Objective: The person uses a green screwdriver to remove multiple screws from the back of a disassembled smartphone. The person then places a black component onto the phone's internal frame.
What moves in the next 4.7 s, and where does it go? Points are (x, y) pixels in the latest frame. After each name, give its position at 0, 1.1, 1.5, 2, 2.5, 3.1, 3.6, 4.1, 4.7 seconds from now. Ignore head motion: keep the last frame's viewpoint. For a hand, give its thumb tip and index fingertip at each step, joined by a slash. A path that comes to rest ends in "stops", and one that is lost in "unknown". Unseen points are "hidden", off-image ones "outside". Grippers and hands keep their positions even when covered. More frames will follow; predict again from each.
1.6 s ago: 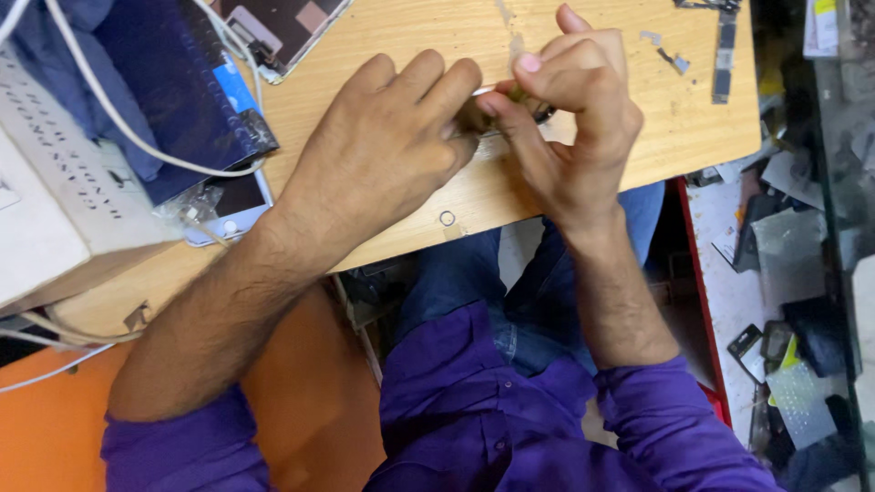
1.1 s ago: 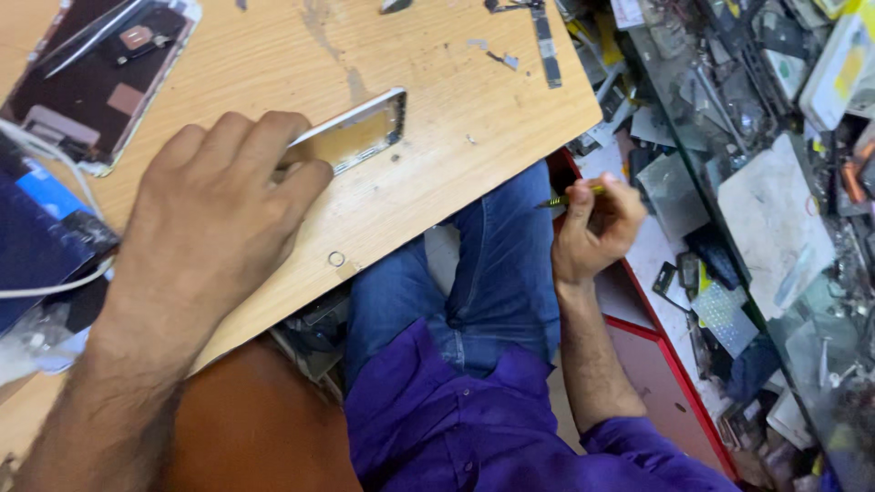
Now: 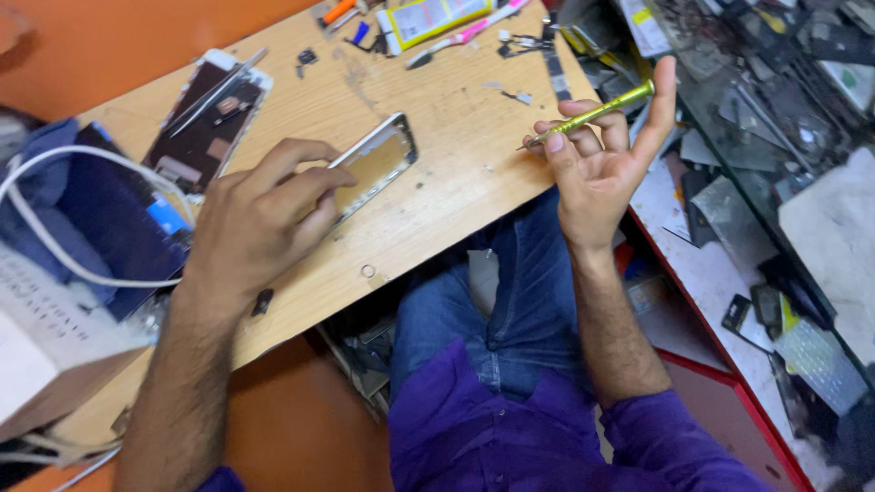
green screwdriver: (591, 116) (416, 131) (413, 132) (420, 135) (400, 149) (390, 150) (354, 163) (364, 153) (352, 160)
smartphone back housing: (364, 169) (356, 157) (356, 154) (356, 156) (357, 162) (351, 164) (342, 181) (355, 177) (354, 176)
left hand: (333, 198)/(342, 181) (356, 193)/(331, 180) (356, 193)/(328, 180) (360, 192)/(328, 178) (341, 185)/(334, 141) (349, 183)/(329, 134) (350, 185)/(313, 114) (342, 189)/(335, 146) (336, 192)/(315, 150)
right hand: (549, 130)/(670, 80) (385, 159)/(477, 75) (385, 160)/(472, 79) (390, 161)/(476, 86) (386, 171)/(425, 118) (375, 179)/(407, 122) (363, 160)/(352, 138) (343, 157)/(360, 131) (342, 154)/(351, 131)

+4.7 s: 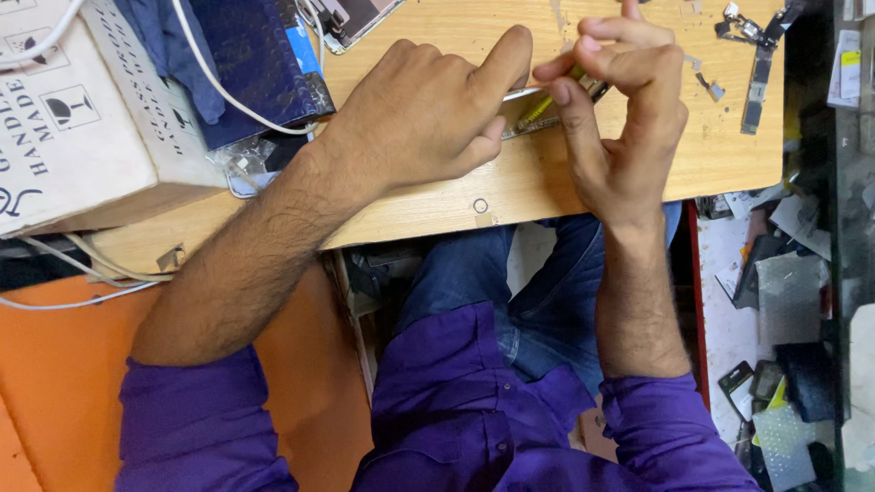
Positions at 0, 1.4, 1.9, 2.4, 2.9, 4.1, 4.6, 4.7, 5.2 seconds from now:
green screwdriver: (552, 93) hidden (715, 269) (681, 168) (687, 156) (631, 178) (726, 275) (752, 258) (722, 143)
smartphone back housing: (525, 109) (514, 113) (543, 98) stops
left hand: (490, 117)/(502, 59) (490, 121)/(505, 34) (501, 104)/(507, 62) (494, 102)/(499, 60) (494, 102)/(500, 62) (481, 94)/(504, 59) (490, 91)/(533, 50) (483, 99)/(527, 64) (481, 124)/(489, 113)
right hand: (540, 79)/(580, 58) (516, 101)/(539, 53) (691, 240)/(700, 233) (651, 154)/(663, 155) (665, 161)/(676, 158) (601, 165)/(615, 137) (708, 256)/(740, 247) (718, 241)/(783, 231) (669, 150)/(809, 149)

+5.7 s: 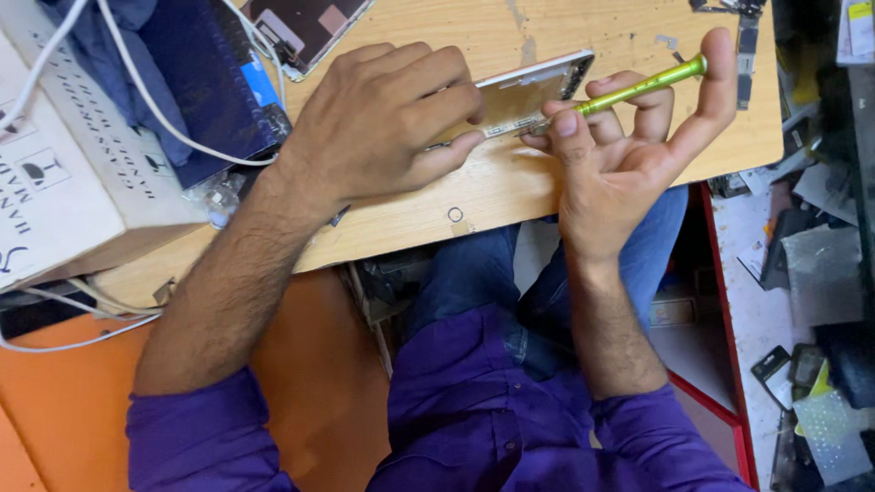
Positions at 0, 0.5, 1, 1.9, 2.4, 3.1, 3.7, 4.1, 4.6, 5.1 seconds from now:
green screwdriver: (622, 94) (584, 106) (584, 111) (558, 111) (561, 108) (551, 108) (585, 100) (589, 106) (578, 126) (589, 127)
smartphone back housing: (503, 104) (512, 101) (510, 101) (522, 103) (517, 100) (517, 103) (516, 105) (522, 105) stops
left hand: (476, 144)/(450, 120) (473, 144)/(462, 117) (477, 149)/(460, 120) (473, 135)/(501, 88) (468, 125)/(495, 67) (471, 146)/(450, 139) (463, 147)/(460, 121) (468, 148)/(460, 126) (470, 150)/(455, 129) (467, 146)/(453, 134)
right hand: (564, 110)/(729, 64) (532, 111)/(673, 84) (529, 118)/(669, 95) (516, 118)/(622, 85) (518, 119)/(620, 87) (508, 121)/(606, 79) (533, 118)/(657, 81) (537, 122)/(674, 87) (532, 138)/(659, 112) (542, 135)/(676, 119)

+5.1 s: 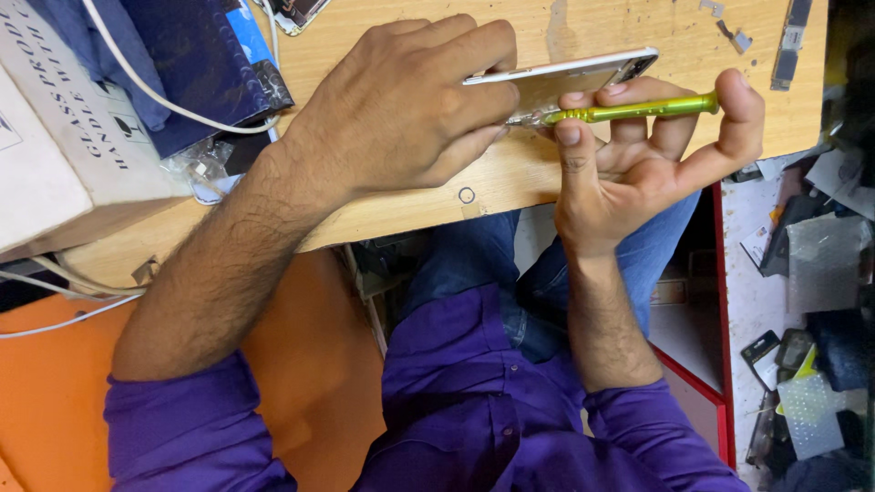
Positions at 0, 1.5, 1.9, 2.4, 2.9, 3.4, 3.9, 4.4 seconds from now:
green screwdriver: (622, 111) (650, 72) (630, 71) (630, 72) (632, 78) (634, 82) stops
smartphone back housing: (552, 89) (548, 89) (537, 81) (534, 83) (526, 82) (520, 82) (536, 83) (533, 83)
left hand: (485, 126)/(471, 111) (491, 131)/(477, 107) (491, 129)/(490, 99) (477, 136)/(463, 121) (515, 134)/(492, 145) (502, 118)/(477, 146) (469, 125)/(471, 112) (480, 143)/(469, 139)
right hand: (567, 116)/(723, 107) (621, 77)/(752, 30) (604, 73)/(719, 29) (599, 78)/(716, 32) (599, 82)/(719, 34) (600, 90)/(720, 43) (606, 89)/(730, 44) (605, 89)/(728, 46)

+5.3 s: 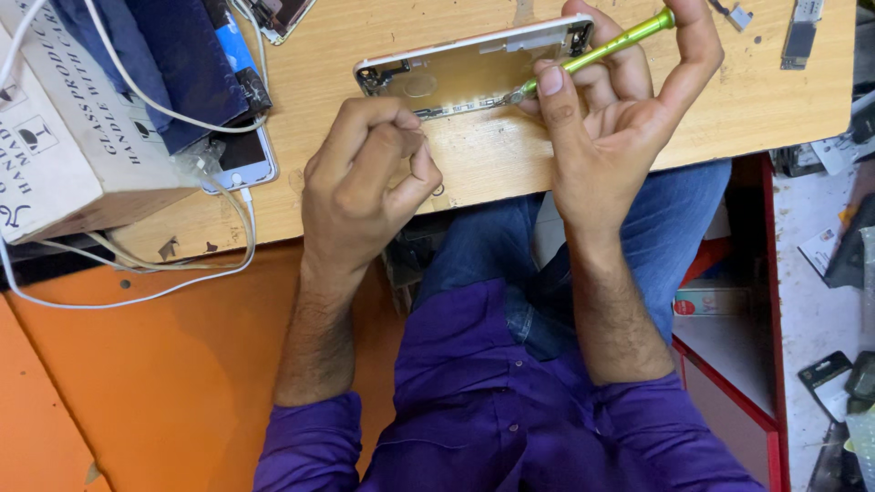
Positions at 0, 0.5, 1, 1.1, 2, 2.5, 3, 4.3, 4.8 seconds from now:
left hand: (424, 141)/(409, 146) (428, 132)/(441, 110) (461, 131)/(451, 111) (464, 129)/(455, 116) (457, 137)/(455, 118) (457, 123)/(458, 107) (469, 124)/(466, 102) (461, 122)/(453, 112) (431, 114)/(439, 100)

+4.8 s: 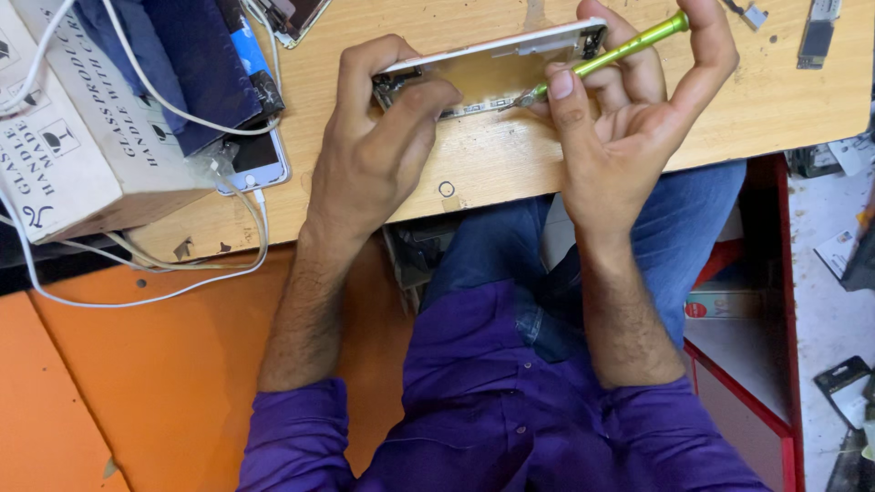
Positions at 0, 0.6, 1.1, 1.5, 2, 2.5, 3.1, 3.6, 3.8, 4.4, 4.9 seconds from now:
green screwdriver: (602, 61) (590, 71) (555, 83) (547, 81) (521, 87) (459, 86) (469, 78) (478, 70) (462, 88) (474, 74) (452, 97)
smartphone back housing: (489, 72) (493, 77) (502, 82) (502, 82) (500, 84) (484, 90) (473, 94) (475, 95) (480, 90) (479, 92) (470, 99)
left hand: (440, 114)/(448, 100) (455, 136)/(460, 120) (453, 139)/(464, 121) (452, 139)/(464, 121) (456, 140)/(461, 123) (447, 141)/(458, 121) (450, 143)/(457, 126) (451, 141)/(455, 127) (450, 138)/(455, 124) (445, 139)/(457, 122) (442, 145)/(453, 129)
right hand: (564, 71)/(698, 17) (545, 91)/(678, 40) (521, 96)/(614, 53) (515, 94)/(601, 49) (495, 100)/(549, 52) (461, 88)/(456, 54) (460, 82)/(456, 50) (461, 68)/(477, 42) (450, 62)/(467, 36) (455, 67)/(471, 41) (439, 67)/(451, 37)

